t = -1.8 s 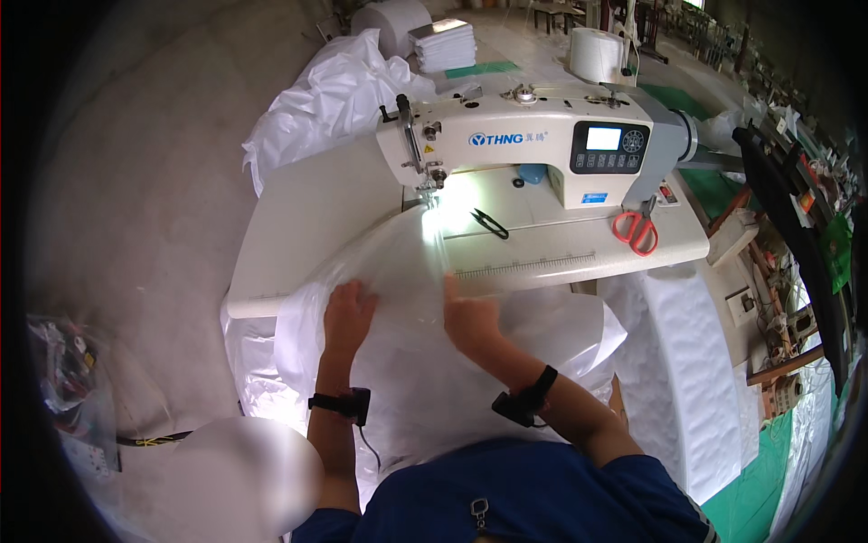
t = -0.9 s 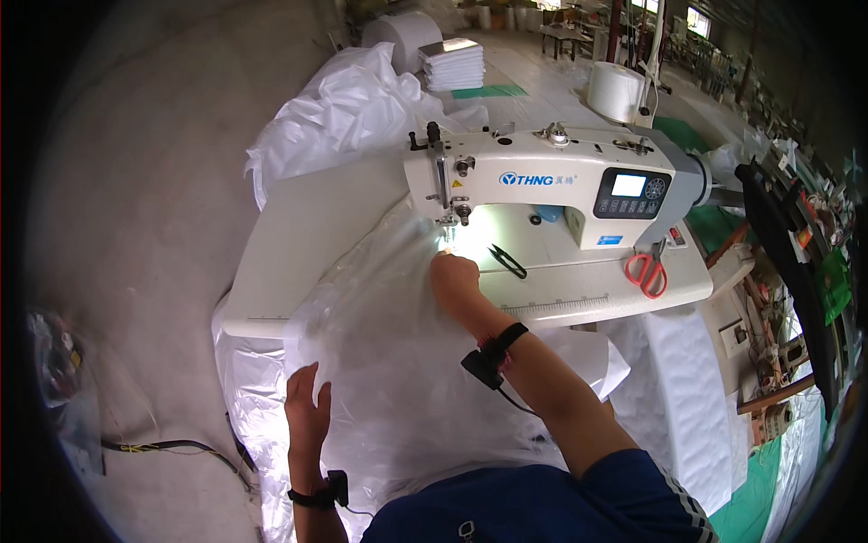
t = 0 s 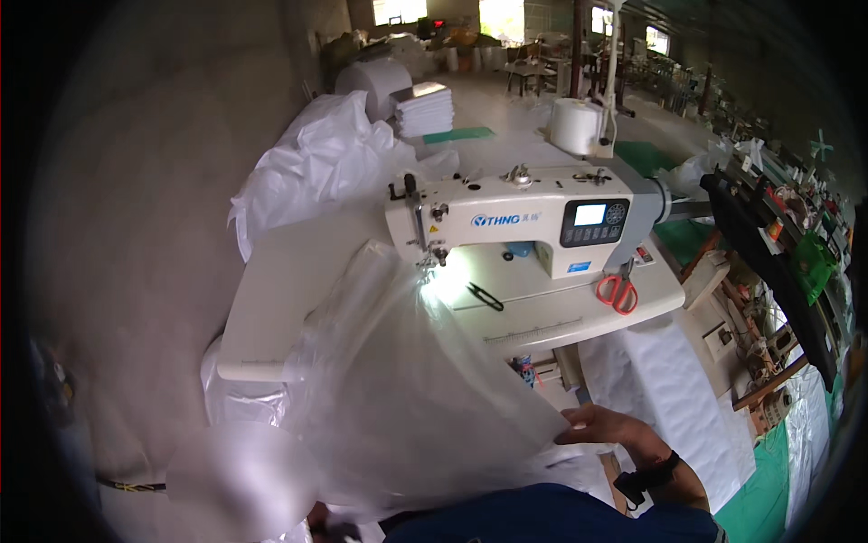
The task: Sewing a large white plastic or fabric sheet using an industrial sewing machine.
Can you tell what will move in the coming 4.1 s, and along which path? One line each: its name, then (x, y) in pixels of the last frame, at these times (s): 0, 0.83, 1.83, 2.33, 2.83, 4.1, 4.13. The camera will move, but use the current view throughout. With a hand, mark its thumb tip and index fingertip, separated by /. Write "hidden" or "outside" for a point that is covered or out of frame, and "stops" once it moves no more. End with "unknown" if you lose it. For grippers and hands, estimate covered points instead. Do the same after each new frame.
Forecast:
large translucent plastic bag sheet: (400, 396) (259, 323) (310, 387) (313, 389) (324, 403) (317, 362) (319, 360)
left hand: (327, 472)/(301, 453) (340, 356)/(332, 318) (389, 431)/(382, 429) (428, 478)/(418, 474) (426, 526)/(423, 520) (435, 466)/(430, 459) (415, 456)/(409, 447)
right hand: (560, 440)/(549, 434) (365, 445)/(365, 449) (412, 422)/(402, 424) (409, 434)/(403, 442) (448, 434)/(444, 422) (443, 380)/(446, 349) (444, 378)/(446, 347)

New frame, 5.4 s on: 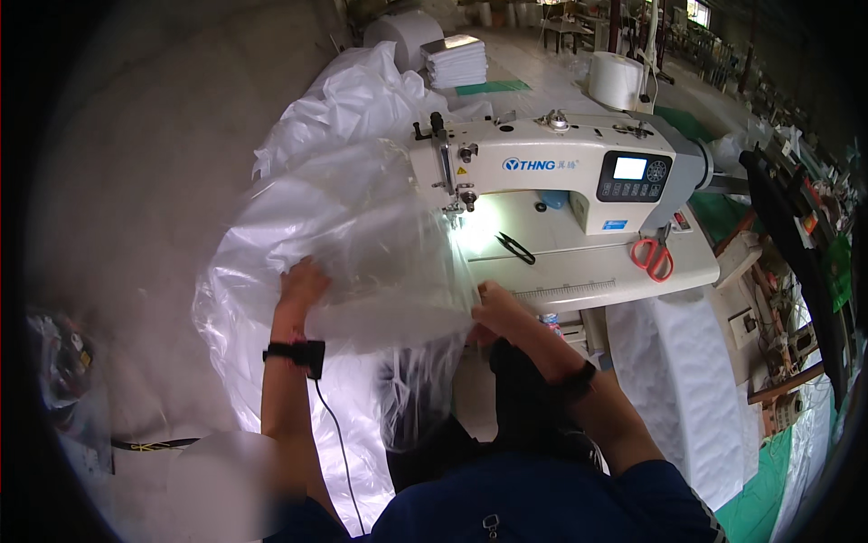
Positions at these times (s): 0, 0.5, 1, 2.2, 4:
large translucent plastic bag sheet: (339, 265) (327, 279) (324, 316) (346, 290) (356, 299)
left hand: (331, 274)/(322, 266) (282, 333)/(269, 326) (419, 365)/(392, 347) (284, 345)/(268, 342) (306, 401)/(309, 395)
right hand: (474, 310)/(473, 296) (469, 364)/(468, 358) (326, 408)/(314, 412) (485, 409)/(476, 395) (493, 389)/(495, 355)

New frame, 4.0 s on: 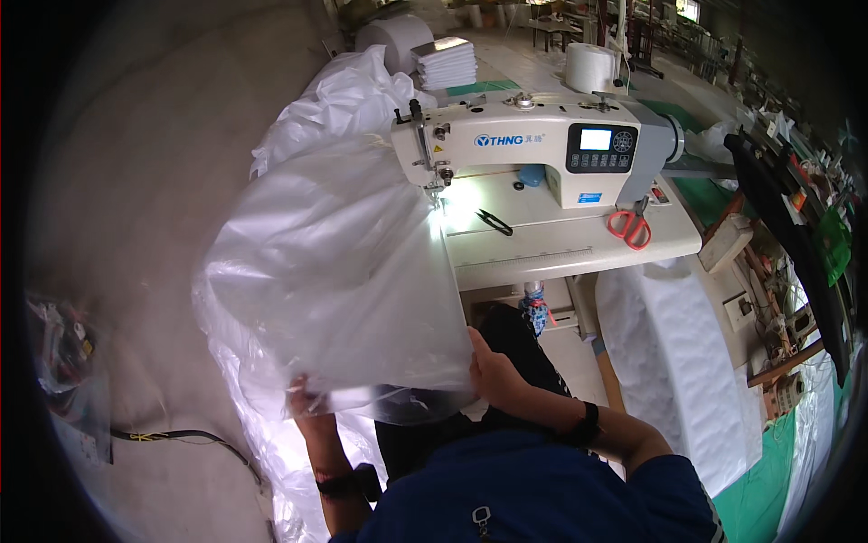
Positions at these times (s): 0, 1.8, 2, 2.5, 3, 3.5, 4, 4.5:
large translucent plastic bag sheet: (339, 278) (315, 236) (314, 237) (322, 225) (320, 218) (319, 218) (318, 223) (311, 227)
left hand: (294, 382)/(297, 377) (233, 319)/(232, 314) (283, 292)/(275, 281) (420, 253)/(420, 246) (421, 243)/(420, 241) (427, 252)/(433, 243) (434, 267)/(446, 253) (354, 272)/(358, 263)
right hand: (473, 361)/(474, 327) (436, 243)/(442, 239) (442, 242)/(446, 247) (437, 236)/(438, 248) (441, 231)/(438, 245) (443, 241)/(439, 243) (441, 238)/(442, 244) (445, 262)/(446, 241)

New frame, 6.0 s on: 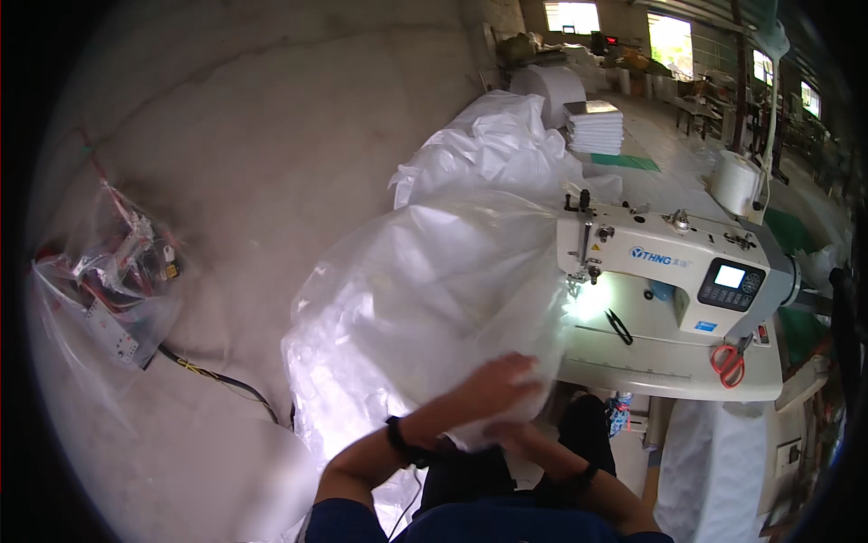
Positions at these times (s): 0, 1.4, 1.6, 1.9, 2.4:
large translucent plastic bag sheet: (420, 319) (457, 339) (424, 333) (480, 336) hidden
opaque white woven sheet: (712, 468) (712, 468) (712, 468) (731, 512) (730, 524)
left hand: (532, 383)/(525, 361) (427, 301)/(420, 284) (384, 299)/(385, 286) (487, 340)/(494, 317) (543, 475)/(547, 463)
right hand: (478, 411)/(470, 395) (570, 464)/(559, 458) (691, 497)/(688, 495) outside unknown

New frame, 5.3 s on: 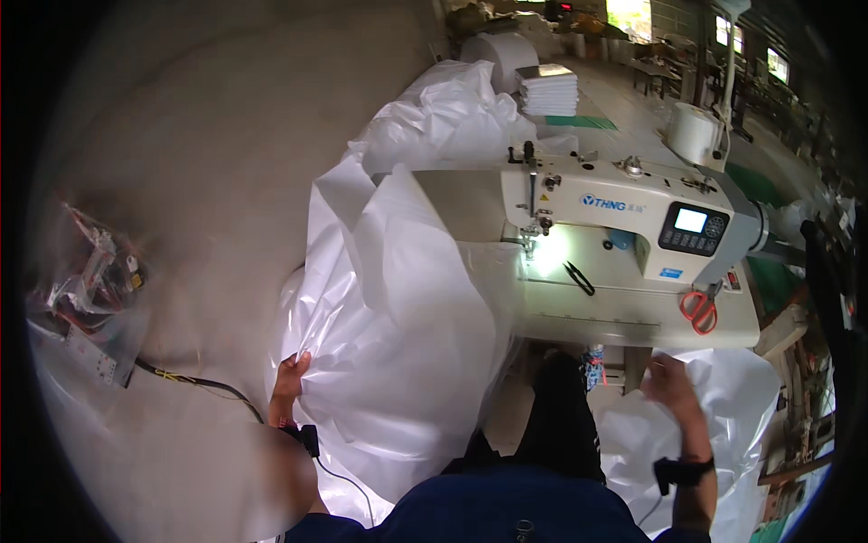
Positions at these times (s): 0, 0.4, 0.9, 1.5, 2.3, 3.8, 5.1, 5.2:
large translucent plastic bag sheet: (499, 299) (499, 299) (499, 299) (499, 299) (517, 282) hidden hidden hidden
opaque white woven sheet: (400, 333) (409, 342) (422, 320) (392, 316) (389, 312) (401, 303) (406, 308) (407, 308)
left hand: (307, 353)/(312, 354) (293, 368)/(284, 363) (519, 288)/(520, 263) (507, 266)/(499, 242) (510, 256)/(507, 241) (518, 248)/(513, 252) (528, 253)/(521, 256) (529, 254)/(521, 257)
right hand: (653, 390)/(654, 381) (473, 370)/(480, 384) (471, 386)/(476, 411) (489, 365)/(491, 383) (518, 351)/(530, 370) (519, 256)/(522, 257) (525, 273)/(527, 276) (525, 274)/(527, 276)

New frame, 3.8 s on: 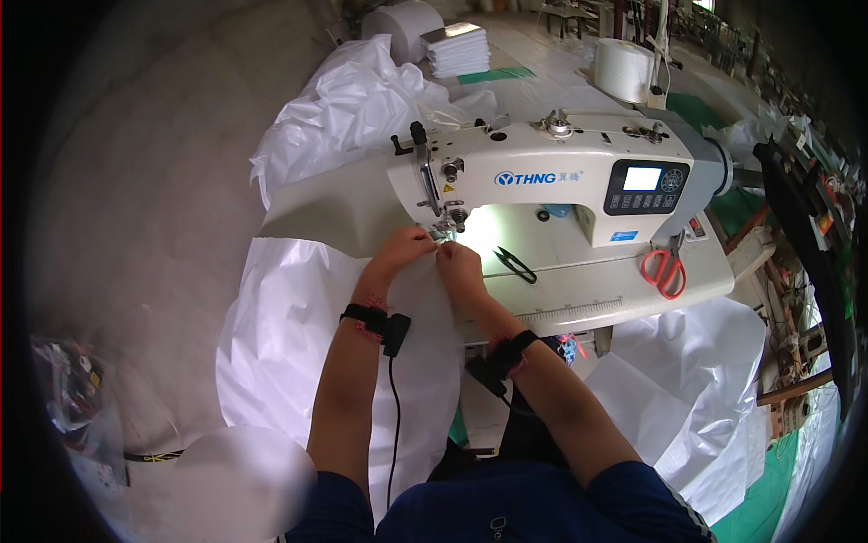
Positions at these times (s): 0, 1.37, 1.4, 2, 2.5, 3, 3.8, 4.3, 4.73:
opaque white woven sheet: (319, 353) (326, 354) (327, 354) (334, 361) (334, 353) stops
black thread snips: (515, 266) (515, 266) (515, 266) (515, 266) (515, 266) (515, 266) (514, 260) (536, 245) (536, 245)
left hand: (437, 244)/(434, 249) (450, 247)/(443, 252) (451, 247)/(443, 252) (444, 248)/(434, 246) (450, 265)/(451, 251) (453, 262)/(454, 249) (458, 275)/(456, 261) stops
right hand: (441, 252)/(444, 251) (451, 270)/(455, 272) (452, 272)/(455, 272) (449, 291)/(456, 271) (449, 284)/(452, 277) (449, 283)/(453, 277) (511, 279)/(512, 268) (471, 219)/(467, 215) (468, 208)/(464, 210)

